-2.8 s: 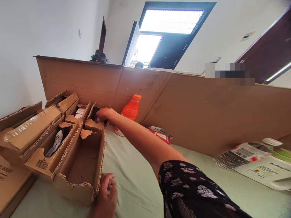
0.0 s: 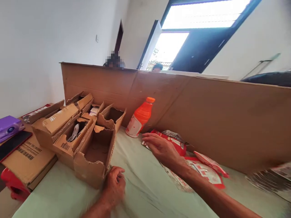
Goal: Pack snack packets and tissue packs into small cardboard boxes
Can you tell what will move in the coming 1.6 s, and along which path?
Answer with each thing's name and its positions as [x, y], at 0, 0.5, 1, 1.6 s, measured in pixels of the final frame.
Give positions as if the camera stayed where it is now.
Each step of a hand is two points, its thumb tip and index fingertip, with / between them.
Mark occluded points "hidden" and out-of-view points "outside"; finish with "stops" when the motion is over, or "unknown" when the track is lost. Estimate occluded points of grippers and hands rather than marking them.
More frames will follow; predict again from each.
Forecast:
white printed snack pouch: [74, 131] [74, 135] [74, 136] [78, 111]
left hand: [122, 180]/[126, 173] [125, 175]/[123, 171] unknown
right hand: [147, 142]/[140, 143] [80, 132]/[73, 132] [79, 133]/[72, 137] [95, 104]/[89, 107]

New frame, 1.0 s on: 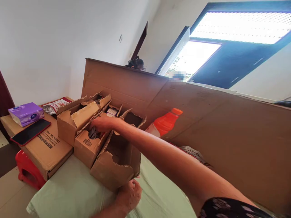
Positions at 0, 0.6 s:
white printed snack pouch: [93, 131] [108, 108]
right hand: [98, 129]/[90, 132] [130, 103]/[120, 106]

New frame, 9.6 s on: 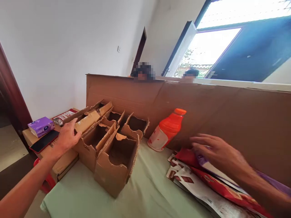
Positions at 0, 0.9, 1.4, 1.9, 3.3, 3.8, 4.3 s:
large red snack bag: hidden [82, 124] [134, 154] outside hidden hidden hidden
cardboard box with taped flap: [83, 124] [76, 127] [71, 122] stops
left hand: [79, 130]/[79, 119] [83, 143]/[86, 139] [81, 144]/[84, 135] [79, 148]/[83, 135] unknown
right hand: [189, 143]/[191, 142] [85, 122]/[84, 125] unknown

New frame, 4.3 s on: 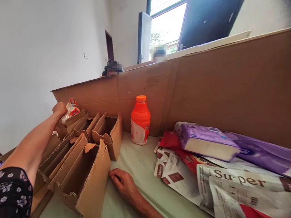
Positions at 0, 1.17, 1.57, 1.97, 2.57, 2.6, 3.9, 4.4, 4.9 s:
clear and red rice cracker bag: [70, 111] outside [246, 151] [278, 168] [272, 175] stops
open cardboard box with torn edges: [83, 177] [83, 177] [83, 177] [83, 177] [86, 181] [86, 184] outside outside outside
left hand: [70, 107]/[66, 105] outside [278, 185]/[265, 145] outside [86, 197]/[89, 175] [86, 200]/[91, 180] outside outside outside
right hand: [112, 175]/[108, 179] outside outside outside unknown

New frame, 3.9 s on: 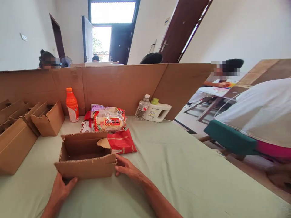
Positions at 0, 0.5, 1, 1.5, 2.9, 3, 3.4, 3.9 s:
clear and red rice cracker bag: [110, 120] [110, 120] [110, 120] [110, 120] [121, 120] [126, 122] [150, 165] [157, 175]
left hand: [76, 173]/[69, 166] [77, 174]/[71, 168] [72, 178]/[69, 167] [74, 177]/[66, 160] unknown
right hand: [115, 167]/[106, 155] [125, 153]/[121, 150] [116, 165]/[109, 167] [106, 157]/[109, 144] [131, 114]/[133, 111] [138, 116]/[140, 113] [177, 167]/[178, 160] [179, 174]/[175, 170]

